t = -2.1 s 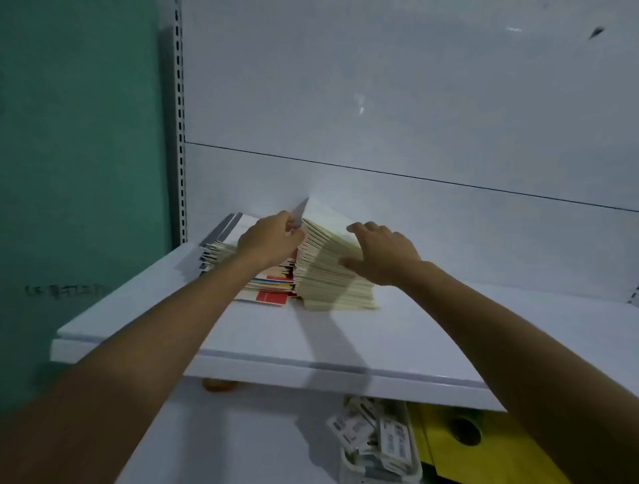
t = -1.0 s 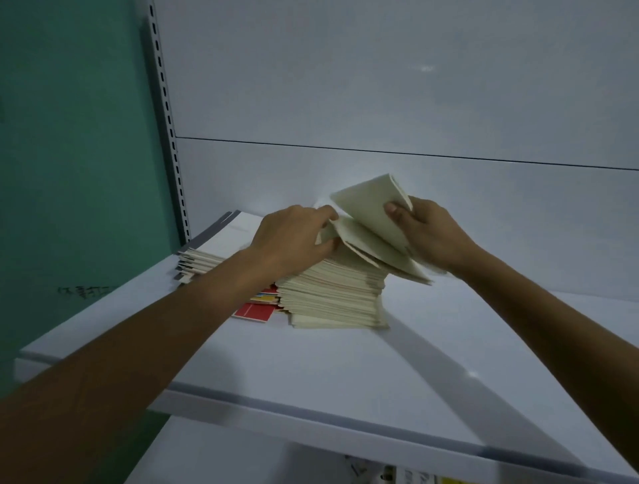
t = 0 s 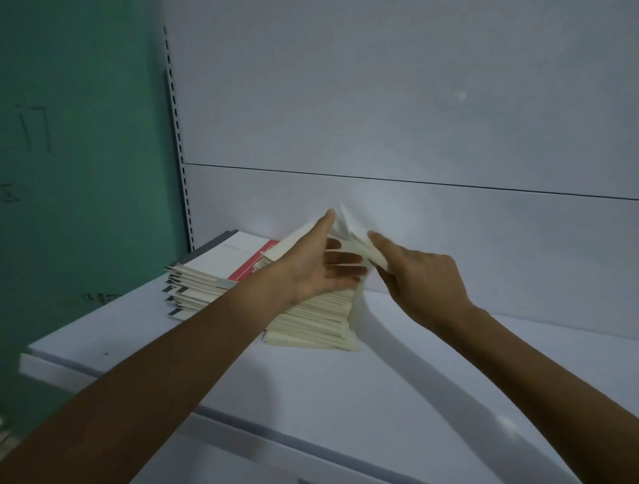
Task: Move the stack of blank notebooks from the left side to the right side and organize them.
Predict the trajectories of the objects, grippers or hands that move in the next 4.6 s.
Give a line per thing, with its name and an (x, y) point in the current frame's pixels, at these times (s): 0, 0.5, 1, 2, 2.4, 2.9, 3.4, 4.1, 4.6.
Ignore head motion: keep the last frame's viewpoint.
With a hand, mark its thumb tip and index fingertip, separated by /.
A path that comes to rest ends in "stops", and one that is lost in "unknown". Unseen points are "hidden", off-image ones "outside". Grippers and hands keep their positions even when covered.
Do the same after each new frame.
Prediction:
bunch of cream notebooks: (357, 237) (367, 239) (422, 261) outside outside outside outside outside outside
left hand: (338, 212)/(355, 242) (342, 227)/(344, 222) (348, 224)/(360, 230) outside outside outside outside outside outside/(372, 474)
right hand: (376, 264)/(374, 239) (393, 242)/(398, 240) (483, 254)/(477, 249) outside outside outside outside outside outside/(424, 457)

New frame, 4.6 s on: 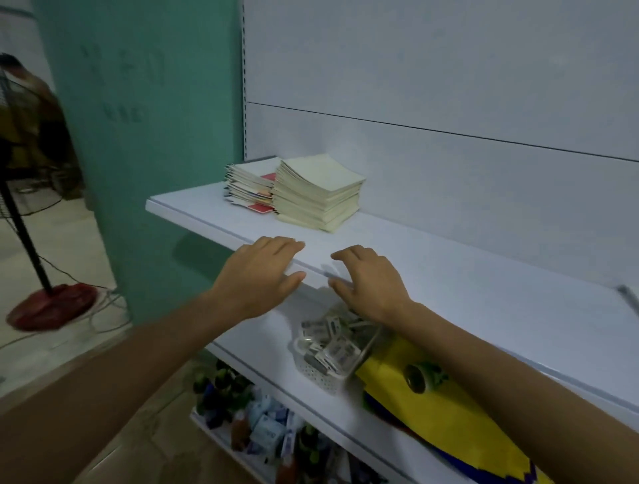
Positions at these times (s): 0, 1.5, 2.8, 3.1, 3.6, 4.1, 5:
bunch of cream notebooks: (321, 173) (321, 173) (263, 171) (285, 181) (302, 190) (382, 248) outside
left hand: (304, 270)/(300, 242) (286, 193)/(290, 165) (236, 151)/(246, 154) (246, 153)/(252, 153) (266, 151)/(284, 160) (332, 215)/(344, 212) (608, 314)/(608, 336)
right hand: (328, 275)/(332, 250) (288, 165)/(307, 167) (288, 173)/(307, 169) (310, 190)/(310, 176) (273, 180)/(281, 161) (349, 240)/(399, 242) outside

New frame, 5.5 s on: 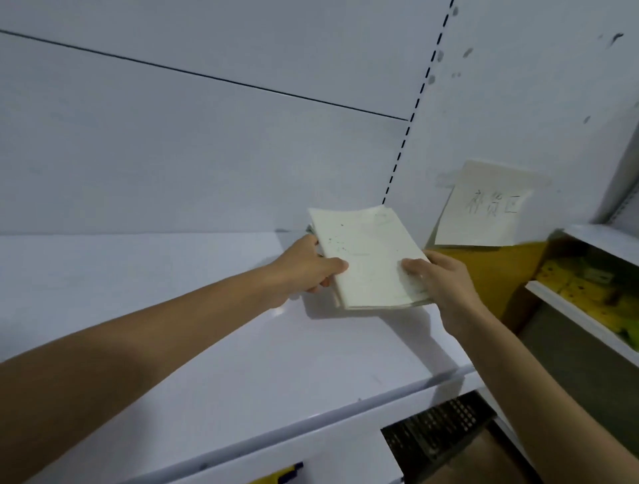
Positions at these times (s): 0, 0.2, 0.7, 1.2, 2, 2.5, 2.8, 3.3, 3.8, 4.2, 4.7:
bunch of cream notebooks: (369, 257) (366, 249) (359, 256) (355, 255) (343, 237) stops
left hand: (344, 262)/(336, 247) (357, 255)/(349, 247) (392, 282)/(344, 237) (390, 292)/(360, 243) (369, 282)/(339, 232) outside unknown
right hand: (404, 260)/(402, 259) (403, 243)/(401, 247) (391, 249)/(387, 247) (390, 252)/(384, 243) (390, 245)/(389, 223) outside unknown

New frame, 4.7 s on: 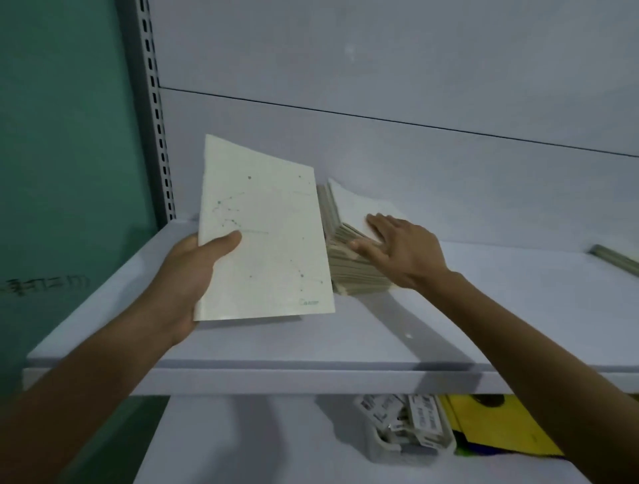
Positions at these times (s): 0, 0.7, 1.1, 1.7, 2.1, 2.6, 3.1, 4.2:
bunch of cream notebooks: (265, 234) (281, 259) (314, 246) outside outside outside outside outside
left hand: (240, 229)/(248, 225) (251, 250)/(262, 248) (265, 235)/(285, 240) outside outside outside outside outside/(619, 256)
right hand: (352, 237)/(371, 229) (364, 229)/(358, 212) (352, 238)/(352, 197) outside outside outside outside outside

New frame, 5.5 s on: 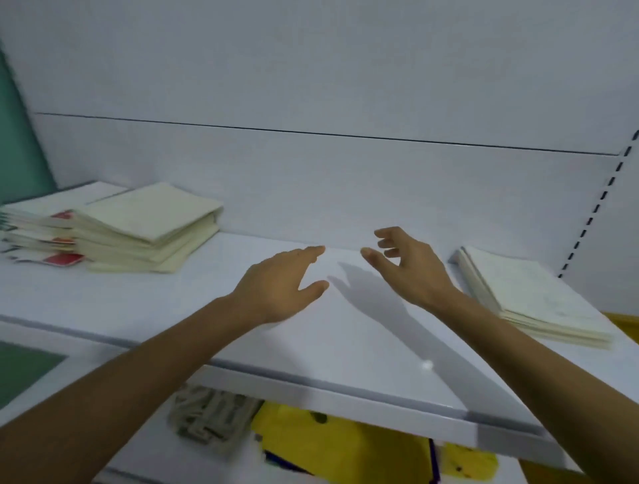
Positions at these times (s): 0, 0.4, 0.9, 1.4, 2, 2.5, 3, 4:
bunch of cream notebooks: (150, 212) (150, 212) (150, 212) (152, 212) (83, 248) outside outside outside
left hand: (329, 277)/(323, 238) (53, 296)/(69, 278) (27, 285)/(48, 275) (89, 251)/(100, 247) (47, 221)/(71, 228) outside outside outside
right hand: (362, 246)/(374, 231) (103, 289)/(129, 261) (77, 207)/(97, 188) (118, 204)/(149, 200) (42, 255)/(71, 226) (88, 192)/(111, 196) (84, 232)/(122, 211) outside

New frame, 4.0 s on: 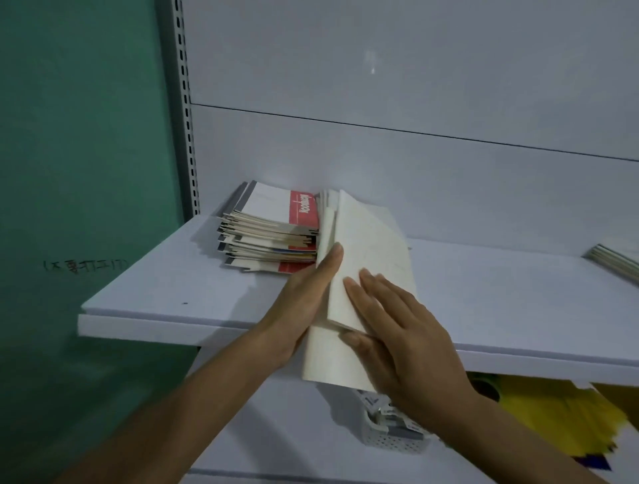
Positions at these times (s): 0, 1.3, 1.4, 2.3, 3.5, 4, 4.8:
bunch of cream notebooks: (361, 279) outside outside outside outside outside outside
left hand: (342, 247)/(359, 257) outside outside outside outside/(624, 260) outside/(630, 257) (617, 316)/(585, 273)
right hand: (349, 326)/(348, 279) outside outside outside outside outside outside/(616, 246)

